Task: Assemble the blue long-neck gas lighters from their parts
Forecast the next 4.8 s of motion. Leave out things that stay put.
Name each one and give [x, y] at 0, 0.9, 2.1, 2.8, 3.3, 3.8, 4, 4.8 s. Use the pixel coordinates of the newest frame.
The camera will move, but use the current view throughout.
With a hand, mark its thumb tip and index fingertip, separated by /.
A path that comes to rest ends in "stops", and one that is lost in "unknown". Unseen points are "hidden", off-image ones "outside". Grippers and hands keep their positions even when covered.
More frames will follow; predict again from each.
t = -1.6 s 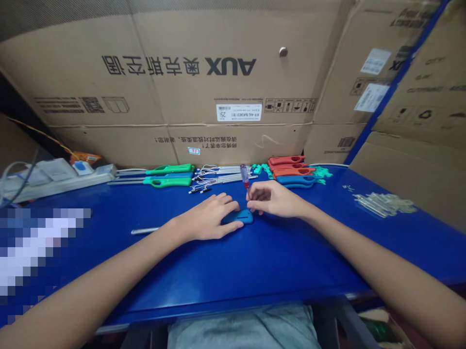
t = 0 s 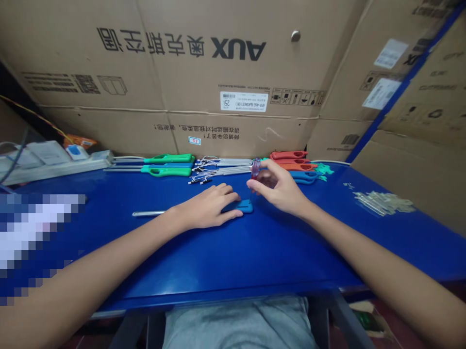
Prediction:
right hand: [248, 183]/[252, 174] [251, 181]/[251, 160] [253, 182]/[251, 154] [251, 184]/[253, 159] [254, 181]/[254, 157] [251, 184]/[250, 158] [253, 184]/[247, 155] [251, 183]/[252, 153]

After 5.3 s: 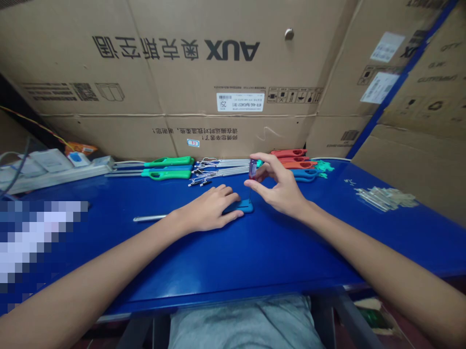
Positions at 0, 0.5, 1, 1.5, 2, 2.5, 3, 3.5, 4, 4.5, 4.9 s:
blue long-neck gas lighter: [232, 207] [232, 207] [232, 207] [232, 208] [232, 208] [232, 207] [232, 208] [232, 208] [226, 208] [221, 204] [235, 196]
small screwdriver with clear and red handle: [252, 178] [255, 178] [253, 180] [251, 179] [250, 179] [251, 179] [251, 179] [251, 178] [267, 161] [253, 188] [246, 190]
left hand: [243, 214]/[239, 202] [244, 214]/[240, 203] [244, 215]/[239, 203] [244, 214]/[239, 203] [244, 214]/[240, 203] [244, 214]/[240, 203] [244, 214]/[239, 203] [244, 214]/[240, 203] [224, 220]/[223, 203] [217, 213]/[212, 203] [221, 195]/[221, 201]
right hand: [248, 184]/[249, 158] [249, 183]/[247, 157] [247, 186]/[245, 159] [250, 183]/[246, 156] [249, 185]/[247, 155] [249, 184]/[245, 164] [252, 182]/[243, 160] [251, 183]/[246, 158] [261, 170]/[264, 147] [253, 192]/[245, 173] [245, 184]/[243, 183]

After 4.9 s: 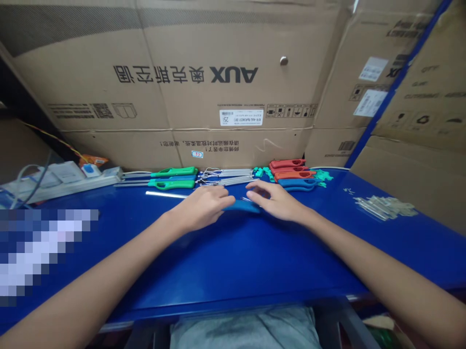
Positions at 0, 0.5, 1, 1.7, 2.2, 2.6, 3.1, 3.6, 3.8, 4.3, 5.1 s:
blue long-neck gas lighter: [237, 206] [245, 203] [241, 194] [241, 199] [242, 202] [244, 202] [260, 152] [239, 182] [230, 183] [223, 160] [235, 166]
small screwdriver with clear and red handle: [248, 200] hidden hidden hidden hidden hidden [256, 205] stops
green long-neck gas lighter: [167, 183] [167, 183] [167, 183] [167, 183] [167, 183] [167, 183] [167, 183] [167, 183] [167, 183] [172, 186] [172, 166]
left hand: [224, 204]/[224, 210] [241, 210]/[246, 200] [236, 200]/[240, 186] [237, 202]/[243, 191] [237, 204]/[245, 193] [236, 203]/[245, 193] [237, 204]/[250, 185] [234, 185]/[233, 177] [225, 172]/[225, 177] [168, 191]/[168, 186] [172, 172]/[170, 165]
right hand: [247, 194]/[244, 192] [243, 198]/[246, 208] [245, 209]/[247, 194] [238, 217]/[237, 205] [240, 220]/[230, 197] [241, 220]/[232, 195] [267, 163]/[261, 160] [255, 197]/[248, 187] [247, 202]/[240, 182] [241, 170]/[237, 161] [258, 176]/[255, 169]

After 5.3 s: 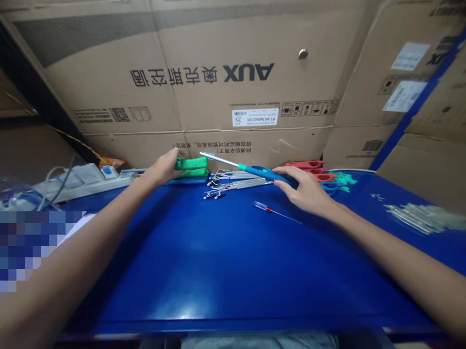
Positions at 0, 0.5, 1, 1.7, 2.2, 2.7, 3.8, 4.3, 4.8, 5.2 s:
blue long-neck gas lighter: [250, 170] [249, 176] [250, 175] [249, 178] stops
left hand: [185, 172]/[184, 158] [188, 178]/[188, 168] [191, 172]/[191, 165] [190, 172]/[182, 171] [187, 174]/[188, 166] stops

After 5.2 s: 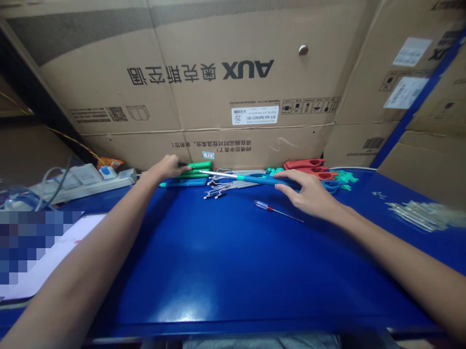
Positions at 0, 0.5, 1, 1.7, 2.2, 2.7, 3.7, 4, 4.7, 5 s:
blue long-neck gas lighter: [249, 178] [251, 177] [252, 176] [253, 168] [247, 174] [177, 177] [184, 181] [183, 182] [174, 181] [174, 181]
green long-neck gas lighter: [191, 167] [189, 167] [191, 166] [191, 167] [181, 167] stops
left hand: [190, 169]/[188, 167] [184, 174]/[184, 165] [191, 169]/[186, 166] [192, 182]/[187, 179] [182, 174]/[180, 173] [160, 182]/[161, 173] [175, 184]/[176, 177] [175, 184]/[175, 178] [199, 188]/[199, 185] [226, 197]/[225, 196]
right hand: [278, 184]/[271, 178] [279, 182]/[273, 176] [279, 183]/[274, 176] [283, 178]/[279, 170] [273, 180]/[267, 174] [198, 180]/[197, 176] [207, 178]/[206, 178] [204, 182]/[204, 177] [279, 163]/[275, 165] [323, 187]/[318, 184]

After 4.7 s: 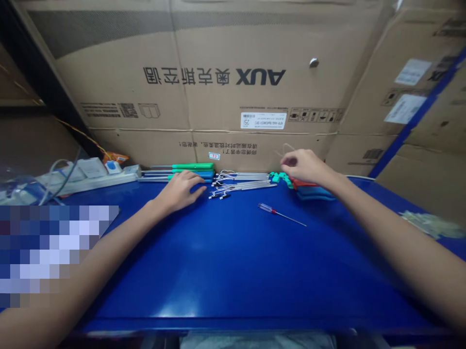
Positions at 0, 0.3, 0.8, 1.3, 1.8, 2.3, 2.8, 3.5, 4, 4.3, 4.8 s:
small screwdriver with clear and red handle: [277, 212] [277, 212] [277, 212] [267, 204] [287, 201] [286, 185] [280, 186] [281, 180] [279, 184] [278, 185] [282, 181]
blue handle shell half: [315, 191] [311, 190] [314, 187] [248, 206] [241, 206] [246, 210] [246, 209] [239, 192] [243, 207] [249, 210] [251, 228]
blue handle shell half: hidden [311, 193] [315, 191] [249, 209] [242, 210] [248, 215] stops
left hand: [205, 188]/[204, 184] [232, 197]/[231, 196] [230, 198]/[230, 196] [244, 218]/[244, 209] [227, 219]/[231, 211] [247, 219]/[240, 213] [244, 218]/[241, 210] [235, 192]/[229, 198] [248, 209]/[238, 176] [250, 212]/[244, 189] [252, 242]/[244, 217]
right hand: [284, 168]/[280, 169] [326, 193]/[320, 190] [335, 191]/[334, 194] [259, 215]/[259, 202] [281, 188]/[283, 184] [293, 174]/[304, 170] [283, 177]/[292, 176] [277, 185]/[282, 180] [274, 190]/[281, 186] [273, 191]/[278, 186] [277, 186]/[285, 181]

